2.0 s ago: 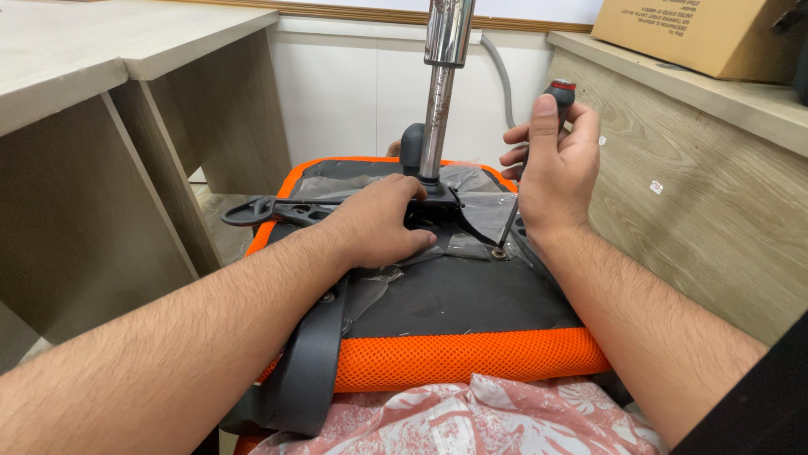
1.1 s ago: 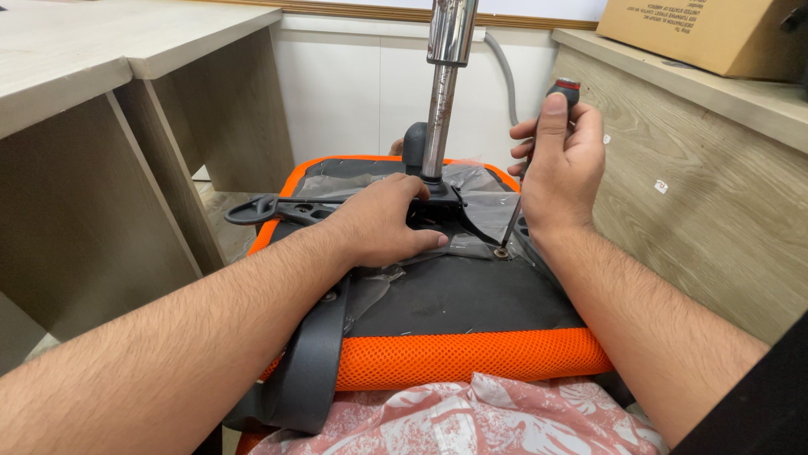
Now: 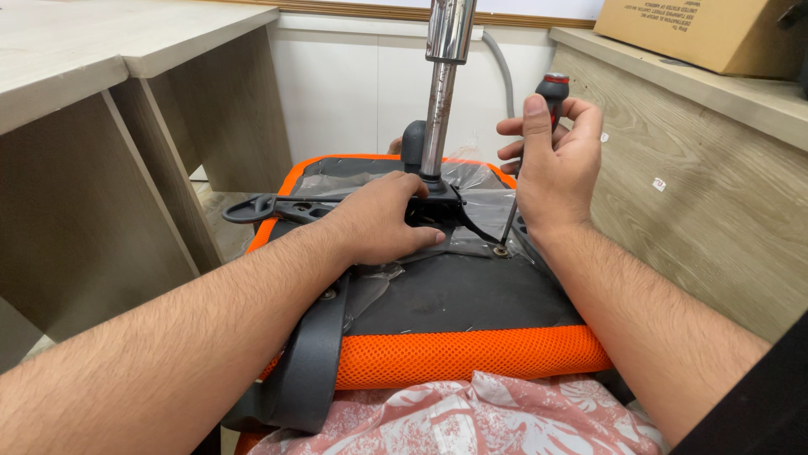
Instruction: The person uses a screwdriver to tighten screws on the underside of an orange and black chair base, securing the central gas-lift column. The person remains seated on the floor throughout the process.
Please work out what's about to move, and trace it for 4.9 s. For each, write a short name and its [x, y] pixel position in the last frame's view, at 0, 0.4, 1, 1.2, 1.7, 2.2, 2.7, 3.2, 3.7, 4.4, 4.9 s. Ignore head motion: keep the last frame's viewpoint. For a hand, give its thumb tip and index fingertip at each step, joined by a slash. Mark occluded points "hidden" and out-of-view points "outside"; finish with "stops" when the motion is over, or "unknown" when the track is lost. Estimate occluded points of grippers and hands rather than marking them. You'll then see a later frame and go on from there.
right hand: [541, 99]/[545, 110] [547, 96]/[546, 108] [565, 93]/[539, 114] [543, 98]/[538, 110] [554, 96]/[537, 113] [559, 94]/[536, 113] [547, 95]/[539, 111] [542, 98]/[536, 110] [562, 98]/[530, 113] [548, 102]/[533, 117] [551, 99]/[542, 112]

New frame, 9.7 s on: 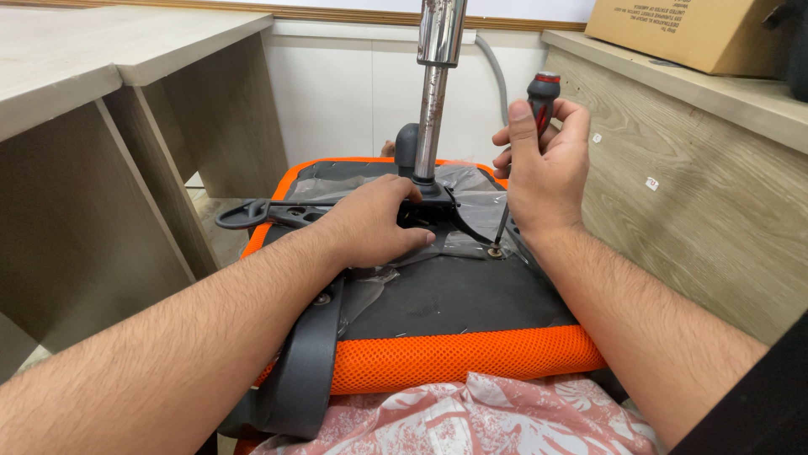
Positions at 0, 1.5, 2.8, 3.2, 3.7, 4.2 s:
right hand: [525, 103]/[533, 110] [528, 104]/[522, 113] [538, 102]/[539, 111] [537, 102]/[537, 113] [546, 101]/[535, 113] [557, 100]/[533, 115]

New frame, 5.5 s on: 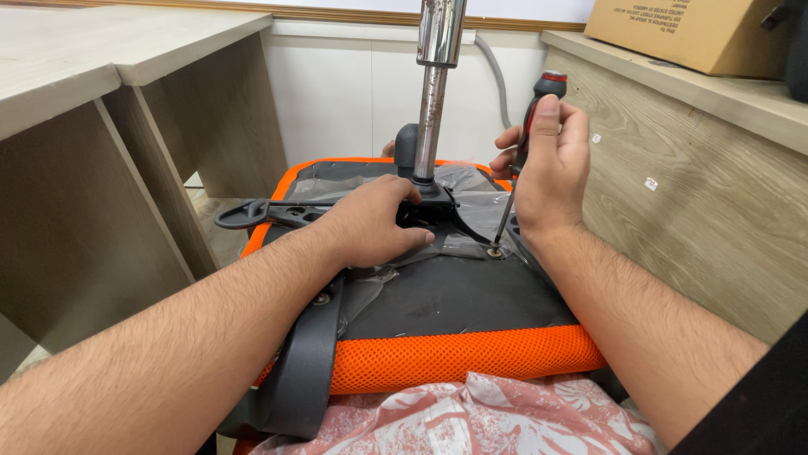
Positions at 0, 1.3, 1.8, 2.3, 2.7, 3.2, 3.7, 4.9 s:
right hand: [550, 100]/[533, 115] [538, 102]/[537, 114] [537, 103]/[528, 114] [545, 100]/[521, 115] [568, 103]/[523, 117] [576, 92]/[531, 123] [591, 98]/[535, 133] [586, 99]/[533, 126]

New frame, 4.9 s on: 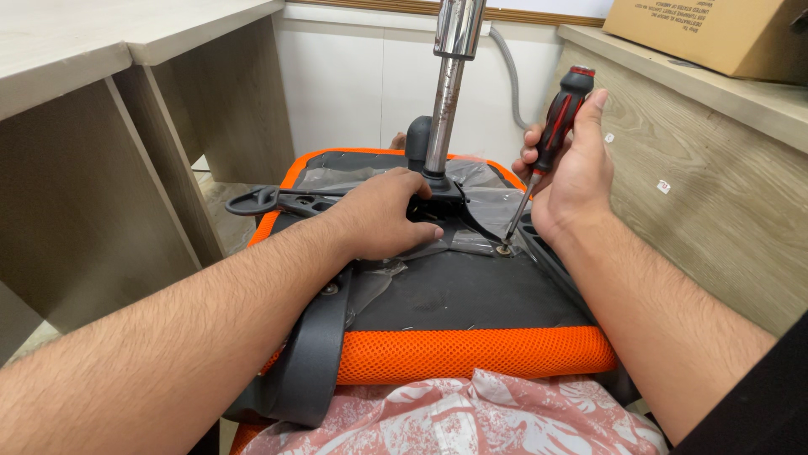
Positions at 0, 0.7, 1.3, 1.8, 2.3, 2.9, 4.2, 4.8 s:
right hand: [611, 94]/[553, 121] [613, 90]/[552, 122] [611, 94]/[547, 120] [605, 93]/[543, 120] [604, 88]/[542, 117] [608, 86]/[540, 118] [598, 90]/[545, 116] [584, 88]/[548, 117]

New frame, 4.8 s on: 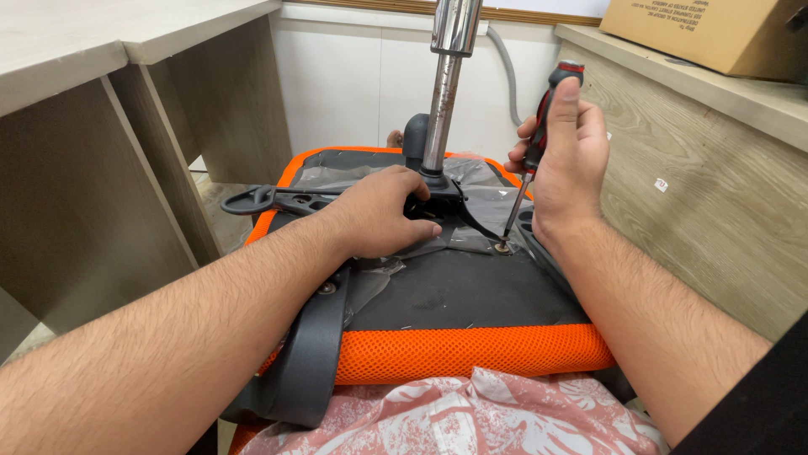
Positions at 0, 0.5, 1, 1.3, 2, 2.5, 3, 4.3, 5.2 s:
right hand: [580, 85]/[545, 115] [569, 85]/[545, 113] [563, 85]/[544, 112] [566, 88]/[540, 111] [575, 86]/[544, 115] [585, 87]/[544, 114] stops

